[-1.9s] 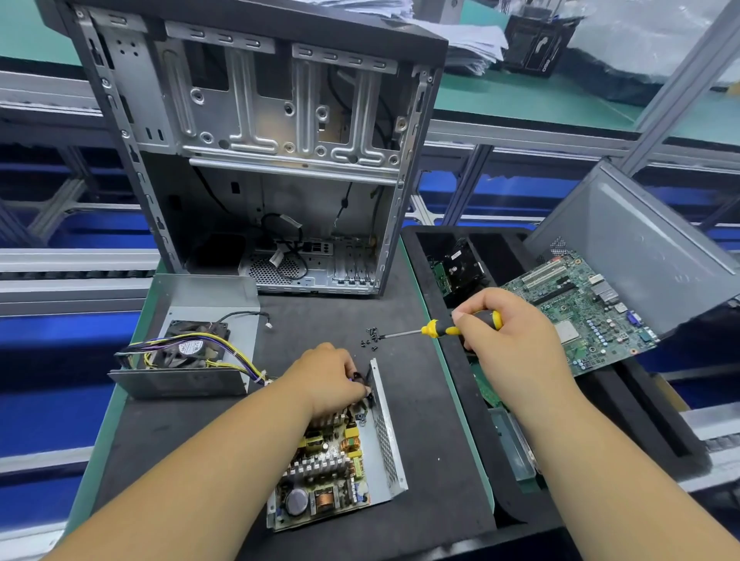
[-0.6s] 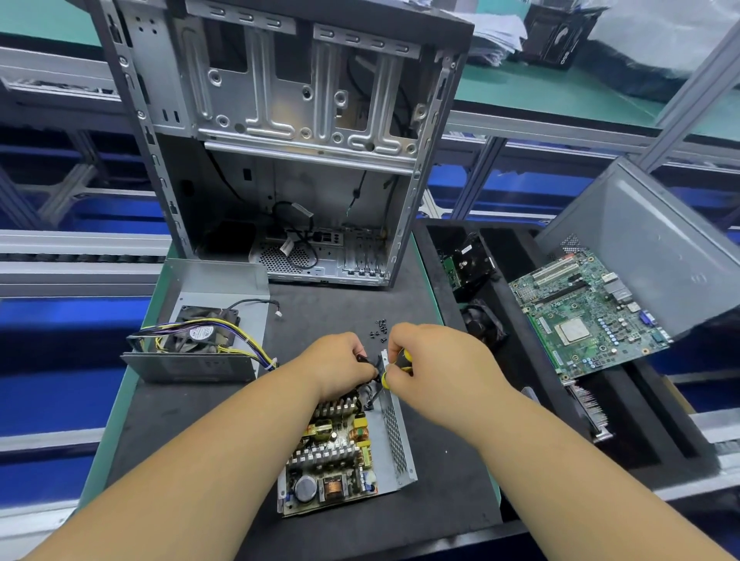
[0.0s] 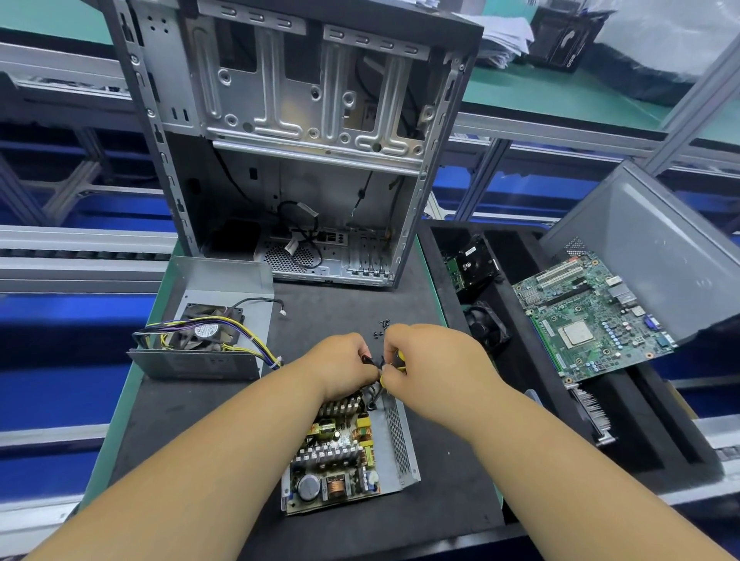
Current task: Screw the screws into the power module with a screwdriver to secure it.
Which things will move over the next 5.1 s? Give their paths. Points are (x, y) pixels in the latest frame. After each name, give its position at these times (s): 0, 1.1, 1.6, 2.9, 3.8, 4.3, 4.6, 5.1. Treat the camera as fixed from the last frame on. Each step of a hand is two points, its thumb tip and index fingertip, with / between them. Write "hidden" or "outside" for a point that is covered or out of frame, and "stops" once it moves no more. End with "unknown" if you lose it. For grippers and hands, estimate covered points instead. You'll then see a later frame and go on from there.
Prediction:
yellow and black screwdriver: (392, 370) (378, 384) (379, 386) hidden (382, 379) (383, 374) hidden hidden
right hand: (384, 361)/(389, 359) (366, 359)/(378, 358) (380, 360)/(380, 349) (377, 360)/(366, 336) (373, 343)/(389, 347) (373, 353)/(395, 348) (375, 349)/(386, 346) (384, 357)/(382, 346)

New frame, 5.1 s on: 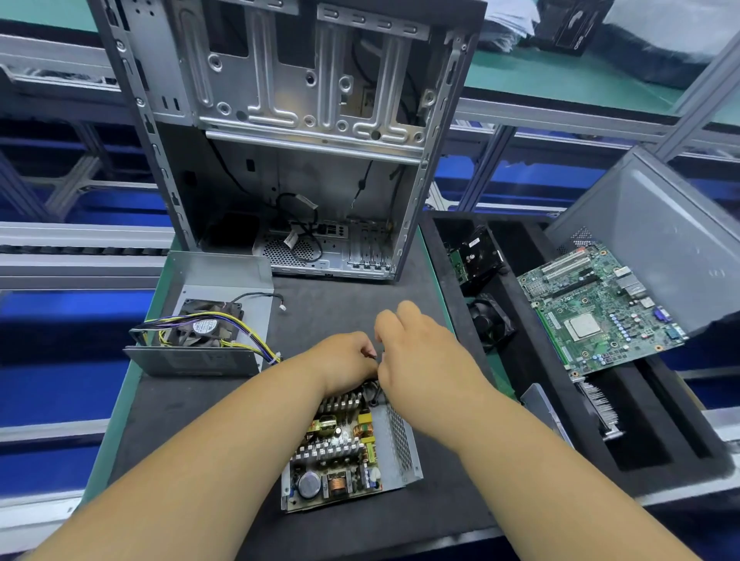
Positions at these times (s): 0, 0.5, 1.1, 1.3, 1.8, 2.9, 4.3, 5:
yellow and black screwdriver: hidden hidden hidden hidden (375, 351) (383, 361) (383, 377) (387, 361)
right hand: (385, 351)/(383, 340) (370, 335)/(390, 338) (368, 344)/(382, 343) (365, 344)/(366, 341) (361, 354)/(376, 355) (364, 349)/(379, 344) (368, 342)/(393, 343) (380, 350)/(399, 342)

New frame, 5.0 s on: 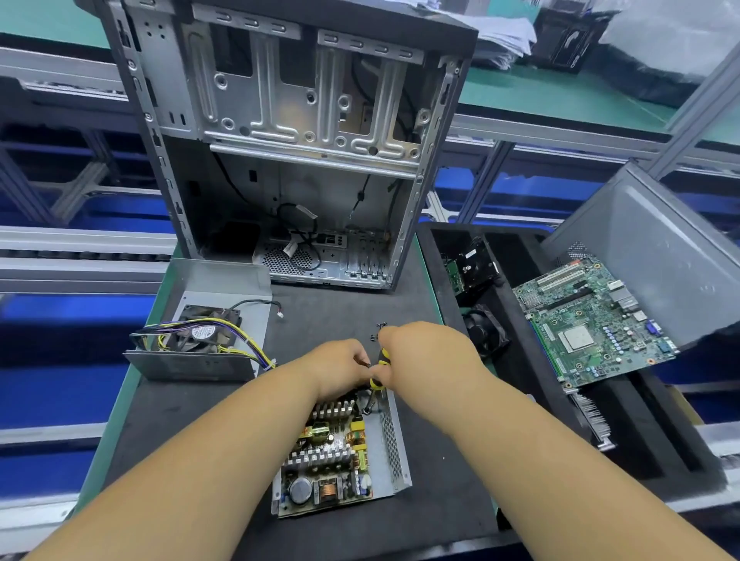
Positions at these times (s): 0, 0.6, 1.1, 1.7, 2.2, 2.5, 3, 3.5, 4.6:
yellow and black screwdriver: (380, 370) (386, 359) (379, 373) (381, 367) (376, 371) (359, 378) (419, 305) (408, 307) (410, 295)
small black screw: hidden hidden hidden hidden hidden hidden hidden (379, 314) (369, 300)
left hand: (377, 373)/(366, 370) (371, 373)/(369, 371) (372, 373)/(373, 368) (374, 371)/(365, 371) (361, 376)/(367, 374) (351, 370)/(346, 376) (352, 354)/(363, 356) (351, 343)/(359, 339) (355, 320)/(357, 314)
right hand: (374, 359)/(393, 352) (367, 353)/(402, 363) (388, 367)/(387, 358) (378, 361)/(390, 352) (364, 373)/(380, 364) (350, 377)/(360, 355) (419, 296)/(426, 303) (408, 307)/(410, 307) (417, 295)/(414, 294)

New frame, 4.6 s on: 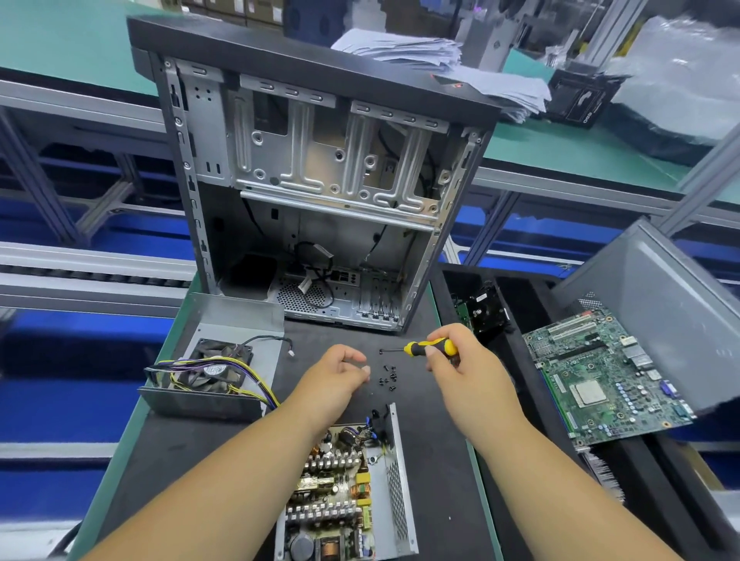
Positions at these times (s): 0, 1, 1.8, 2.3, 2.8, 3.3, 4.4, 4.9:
yellow and black screwdriver: (423, 348) (456, 373) outside outside outside outside outside outside
small black screw: (382, 350) (368, 362) outside outside outside outside outside (445, 556)
left hand: (365, 366)/(367, 360) (364, 363)/(366, 360) (543, 546)/(553, 540) outside outside outside outside (355, 492)/(397, 494)
right hand: (430, 349)/(427, 347) (493, 373)/(472, 364) outside outside outside outside outside outside

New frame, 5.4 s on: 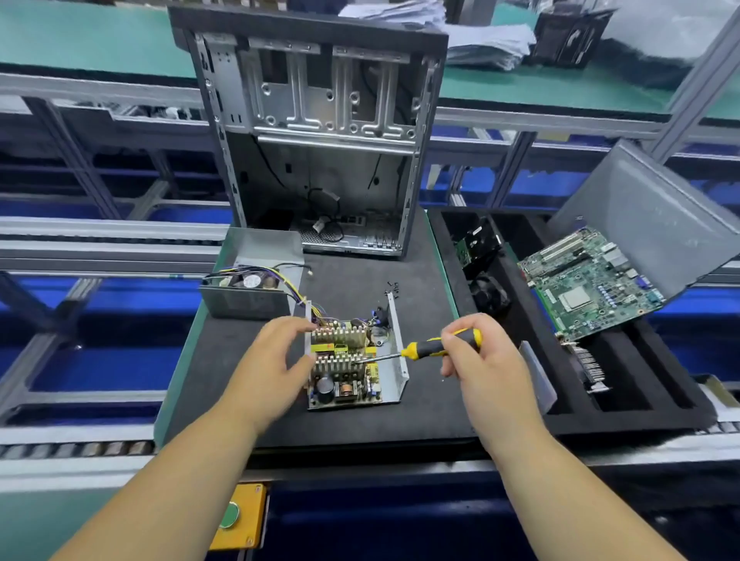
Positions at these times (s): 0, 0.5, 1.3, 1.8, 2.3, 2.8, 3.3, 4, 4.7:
yellow and black screwdriver: (428, 347) (348, 371) (327, 377) (317, 380) (313, 383) (316, 380) (313, 382) (316, 384) (322, 384)
left hand: (308, 355)/(317, 328) (310, 422)/(303, 367) (313, 411)/(305, 377) stops
right hand: (446, 339)/(440, 339) (347, 365)/(352, 364) (323, 373)/(330, 365) (318, 373)/(320, 365) (298, 363)/(330, 363) (312, 371)/(317, 365) (310, 379)/(312, 367) (306, 361)/(327, 355) (312, 355)/(342, 356)

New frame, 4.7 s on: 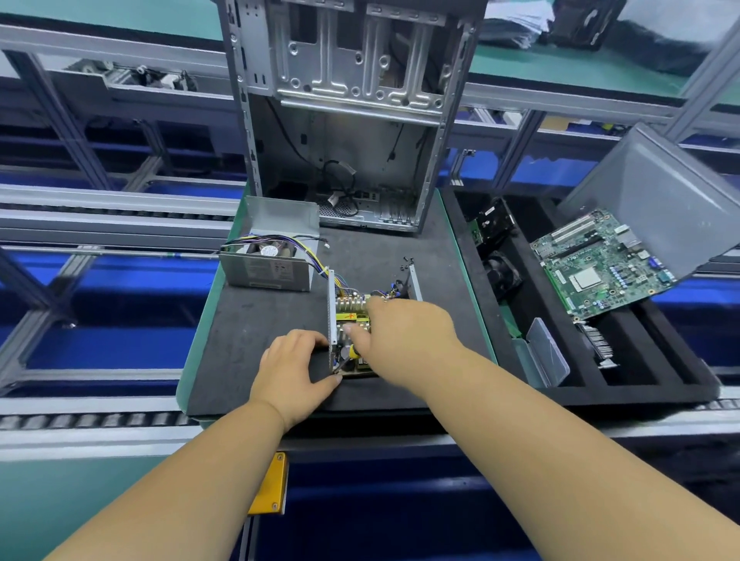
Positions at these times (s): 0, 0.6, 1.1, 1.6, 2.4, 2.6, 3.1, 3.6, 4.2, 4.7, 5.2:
right hand: (347, 320)/(375, 322) (360, 333)/(363, 331) (359, 336)/(359, 333) (344, 332)/(355, 325) (331, 340)/(352, 332) (345, 330)/(356, 322) (348, 332)/(351, 321) (342, 338)/(356, 332) (356, 340)/(362, 332) (359, 346)/(367, 337) (367, 353)/(363, 345)

